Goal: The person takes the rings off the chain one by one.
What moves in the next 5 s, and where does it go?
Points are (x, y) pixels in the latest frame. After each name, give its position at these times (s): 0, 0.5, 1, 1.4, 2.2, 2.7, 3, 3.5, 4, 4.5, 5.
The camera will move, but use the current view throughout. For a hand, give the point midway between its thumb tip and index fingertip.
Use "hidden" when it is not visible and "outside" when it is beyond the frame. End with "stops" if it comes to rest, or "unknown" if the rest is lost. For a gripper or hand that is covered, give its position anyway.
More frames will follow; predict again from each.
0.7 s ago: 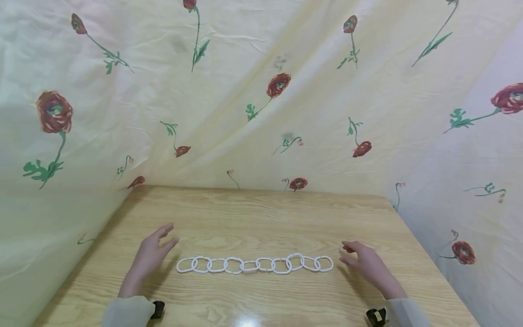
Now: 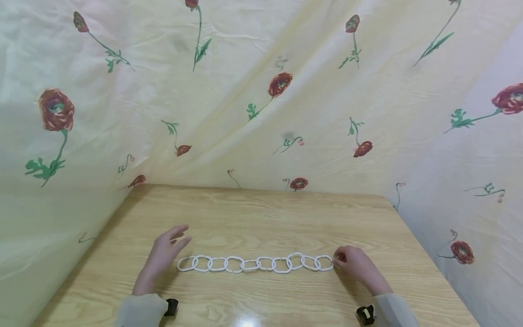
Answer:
white plastic ring: (324, 263) (324, 263) (322, 264) (315, 264) (311, 254) (305, 246) (299, 244) (291, 242) (277, 239) (263, 239) (255, 236)
white plastic ring: (311, 263) (311, 263) (309, 263) (308, 263) (302, 257) (294, 254) (291, 252) (287, 249) (277, 248) (264, 248) (252, 247)
left hand: (197, 231) (210, 232) (225, 234) (245, 237) (261, 244) (259, 244) (258, 244) (259, 244) (262, 245) (264, 245) (266, 248)
right hand: (342, 261) (339, 263) (335, 263) (328, 261) (325, 251) (317, 243) (312, 241) (302, 239) (286, 237) (273, 236) (262, 233)

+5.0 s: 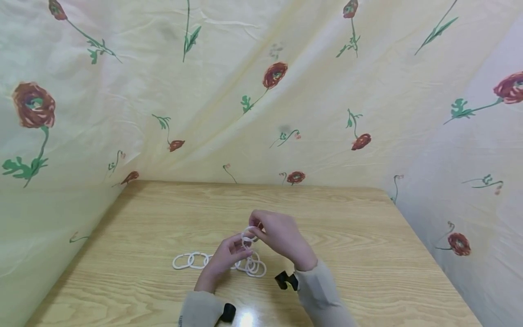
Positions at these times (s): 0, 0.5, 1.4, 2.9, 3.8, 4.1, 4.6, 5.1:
white plastic ring: (251, 233) (253, 226) (263, 231) (259, 233) (257, 235) (256, 236) stops
white plastic ring: (248, 244) (250, 242) (249, 239) (243, 232) stops
left hand: (263, 244) (263, 247) (256, 247) (249, 238) (251, 240) stops
right hand: (258, 230) (264, 221) (276, 229) (272, 234) (270, 237) (268, 238) stops

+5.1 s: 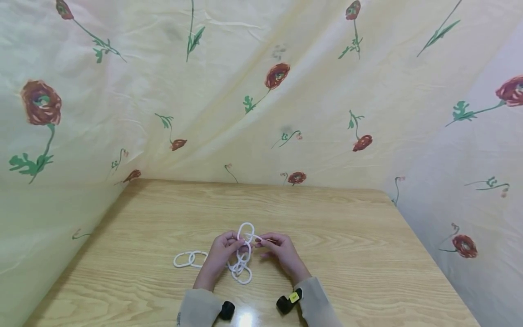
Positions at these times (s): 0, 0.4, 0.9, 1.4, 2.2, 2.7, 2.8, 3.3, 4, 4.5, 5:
white plastic ring: (254, 238) (254, 238) (254, 238) (255, 238) (254, 237) (254, 238) (255, 238) (257, 236) (262, 232) (264, 231) (269, 228)
right hand: (267, 241) (267, 241) (267, 241) (267, 241) (267, 241) (268, 241) (268, 240) (269, 237) (277, 230) (279, 229) (284, 226)

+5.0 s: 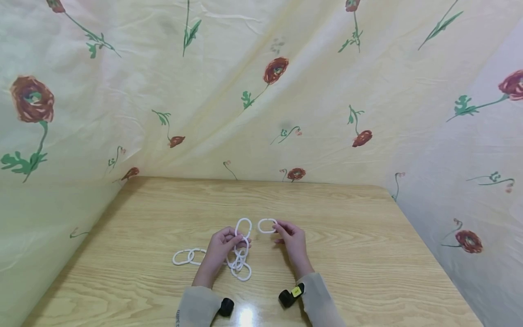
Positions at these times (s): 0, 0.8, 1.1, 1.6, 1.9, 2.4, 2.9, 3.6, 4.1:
white plastic ring: (268, 225) (285, 220) (290, 220) (294, 221) (296, 221) (295, 225) (293, 228) stops
right hand: (283, 223) (300, 219) (306, 219) (309, 219) (310, 220) (311, 221) (308, 225) stops

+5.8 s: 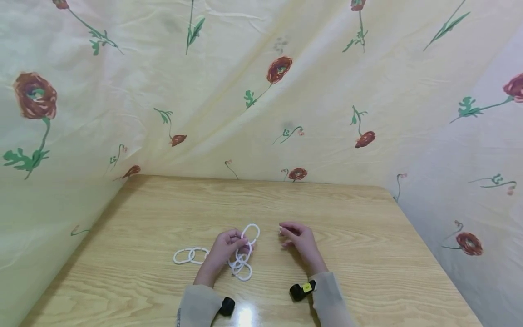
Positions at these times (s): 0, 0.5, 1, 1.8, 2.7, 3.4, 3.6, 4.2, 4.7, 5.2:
white plastic ring: (250, 233) (255, 240) (256, 241) (260, 239) (266, 231) stops
right hand: (289, 228) (284, 231) (275, 234) (272, 238) (280, 230) (281, 229) (281, 228) (279, 229) stops

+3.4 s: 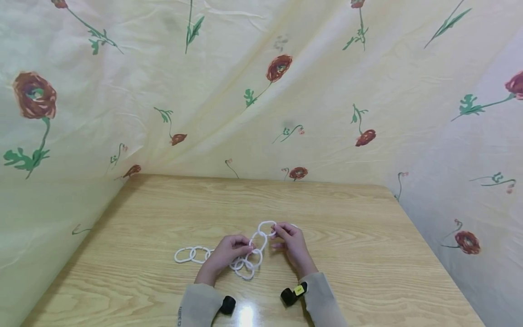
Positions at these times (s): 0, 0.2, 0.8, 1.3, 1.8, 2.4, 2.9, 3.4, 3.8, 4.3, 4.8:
left hand: (261, 248) (260, 245) (258, 242) (258, 239) (257, 238) (258, 239) (260, 241) stops
right hand: (281, 227) (281, 227) (280, 228) (278, 230) (278, 231) (275, 234) stops

